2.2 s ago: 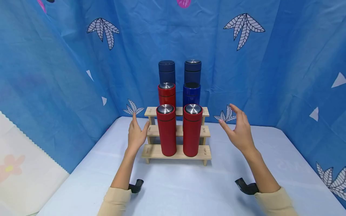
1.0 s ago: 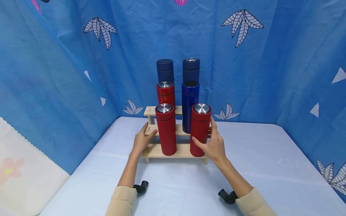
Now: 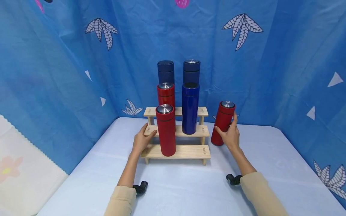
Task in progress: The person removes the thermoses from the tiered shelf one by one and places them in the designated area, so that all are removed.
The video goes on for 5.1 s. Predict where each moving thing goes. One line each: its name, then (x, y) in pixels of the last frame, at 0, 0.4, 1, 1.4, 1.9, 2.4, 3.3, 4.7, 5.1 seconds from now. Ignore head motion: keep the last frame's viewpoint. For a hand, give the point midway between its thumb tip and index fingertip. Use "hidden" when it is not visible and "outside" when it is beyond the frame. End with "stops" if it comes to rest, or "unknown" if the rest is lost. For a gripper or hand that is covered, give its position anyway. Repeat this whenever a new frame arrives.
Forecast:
matte red thermos: (167, 131) (167, 131) (167, 131) (167, 131) (166, 130) (169, 133) (244, 102) (241, 125) (241, 125)
right hand: (226, 120) (224, 122) (219, 121) (190, 124) (169, 133) (171, 135) (243, 108) (244, 125) (244, 126)

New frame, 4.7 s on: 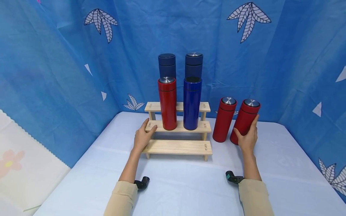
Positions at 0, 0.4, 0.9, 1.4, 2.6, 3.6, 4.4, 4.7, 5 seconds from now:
glossy blue thermos: (192, 104) (192, 104) (192, 104) (192, 104) (198, 110) (295, 101) (270, 124) (267, 126) (267, 126)
right hand: (248, 122) (248, 123) (253, 113) (203, 111) (199, 113) (294, 107) (273, 127) (270, 129) (269, 129)

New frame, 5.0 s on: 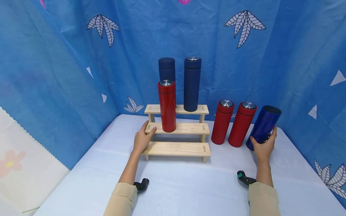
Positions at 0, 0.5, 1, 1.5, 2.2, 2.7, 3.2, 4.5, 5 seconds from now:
glossy red thermos: (168, 106) (168, 106) (168, 106) (168, 106) (168, 106) (185, 116) (235, 121) (268, 146) (268, 145)
right hand: (266, 131) (277, 124) (232, 110) (179, 110) (170, 108) (188, 118) (240, 126) (276, 148) (275, 149)

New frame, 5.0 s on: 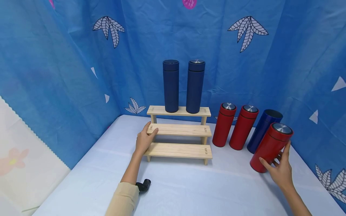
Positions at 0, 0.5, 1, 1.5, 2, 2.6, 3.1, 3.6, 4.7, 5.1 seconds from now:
navy thermos with silver top: (195, 87) (195, 87) (195, 87) (195, 87) (195, 87) (195, 87) (204, 99) (239, 118) (247, 142) (248, 143)
right hand: (277, 152) (282, 147) (242, 145) (208, 126) (204, 87) (197, 91) (206, 105) (240, 126) (250, 147) (252, 147)

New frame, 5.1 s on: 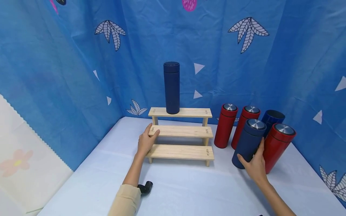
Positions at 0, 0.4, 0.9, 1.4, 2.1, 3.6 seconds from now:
navy thermos with dark top: (172, 88) (172, 88) (172, 88) (172, 88) (172, 88) (227, 128)
right hand: (253, 147) (255, 142) (206, 128) (185, 86) (174, 89) (231, 133)

